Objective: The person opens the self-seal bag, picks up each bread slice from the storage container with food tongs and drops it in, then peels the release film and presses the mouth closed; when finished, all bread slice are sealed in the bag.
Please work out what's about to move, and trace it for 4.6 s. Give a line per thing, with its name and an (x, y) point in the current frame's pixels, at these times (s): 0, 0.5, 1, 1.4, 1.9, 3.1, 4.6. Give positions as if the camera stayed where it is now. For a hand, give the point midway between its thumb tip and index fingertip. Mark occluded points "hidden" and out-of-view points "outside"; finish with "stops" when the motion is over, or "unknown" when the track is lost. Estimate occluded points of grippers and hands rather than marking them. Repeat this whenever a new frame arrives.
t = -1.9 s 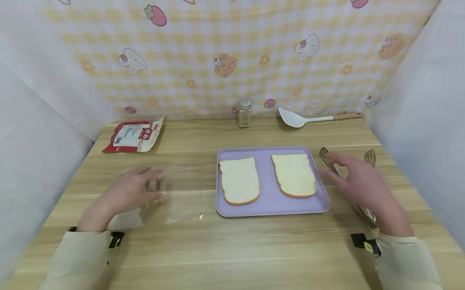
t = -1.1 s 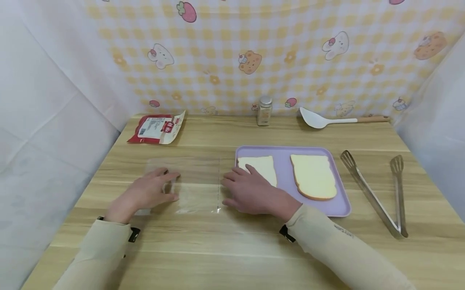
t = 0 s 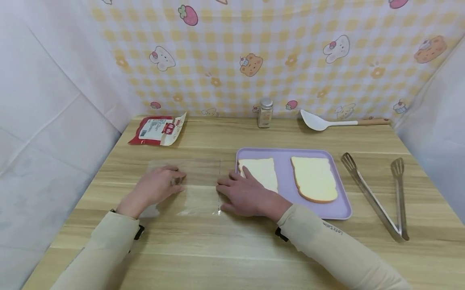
left hand: (181, 183) (183, 185) (183, 186) (184, 186) (182, 186) (181, 188) (189, 188)
right hand: (215, 199) (215, 198) (216, 188) (215, 187) (214, 186) (214, 188) (215, 190)

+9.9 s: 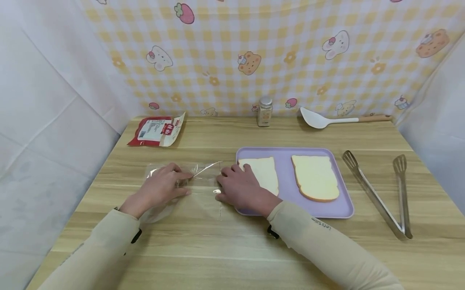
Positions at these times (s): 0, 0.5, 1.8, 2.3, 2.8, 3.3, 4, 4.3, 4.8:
clear plastic self-seal bag: (182, 190) (183, 189) (181, 191) (179, 190) (181, 188) (181, 178) (184, 188) stops
left hand: (187, 186) (187, 186) (184, 183) (185, 184) (196, 177) (176, 169) (193, 181) (194, 189) (191, 187)
right hand: (215, 192) (214, 191) (214, 189) (206, 188) (209, 186) (206, 179) (210, 183) (212, 183) (216, 171)

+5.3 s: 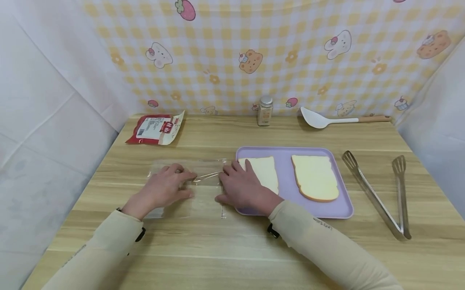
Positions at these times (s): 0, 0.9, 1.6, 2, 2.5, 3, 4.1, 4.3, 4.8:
left hand: (192, 187) (193, 185) (189, 175) (185, 172) (182, 170) (184, 172) (178, 178) (174, 182) (171, 180)
right hand: (215, 190) (214, 191) (212, 191) (206, 189) (205, 190) (201, 190) (201, 191) (200, 192) (204, 196)

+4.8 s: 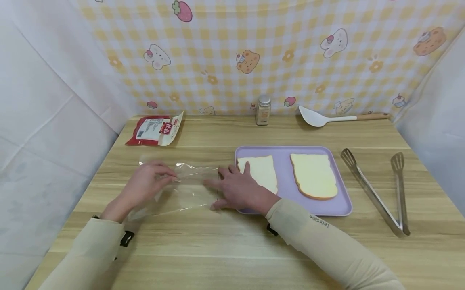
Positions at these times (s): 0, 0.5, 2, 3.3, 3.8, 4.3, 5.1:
metal food tongs: (387, 192) (387, 192) (387, 192) (391, 188) (350, 184) (290, 223) (278, 217)
left hand: (171, 180) (168, 174) stops
right hand: (204, 195) (205, 197) (344, 163) (404, 185) (361, 193) (302, 227) (284, 225)

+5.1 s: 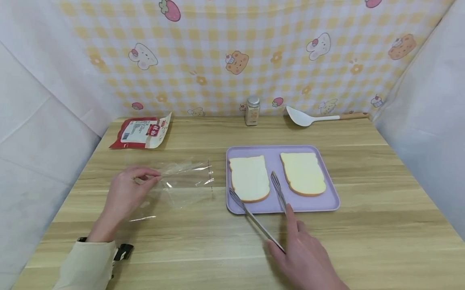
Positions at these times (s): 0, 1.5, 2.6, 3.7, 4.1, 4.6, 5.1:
metal food tongs: (272, 216) (276, 196) (280, 191) (269, 200) (264, 201) (259, 201) (261, 197)
white bread slice: (249, 178) (253, 169) (247, 166) (228, 184) (222, 189) (217, 193) (220, 189)
right hand: (278, 224) (280, 201) (287, 199) (275, 206) (271, 205) (266, 205) (266, 201)

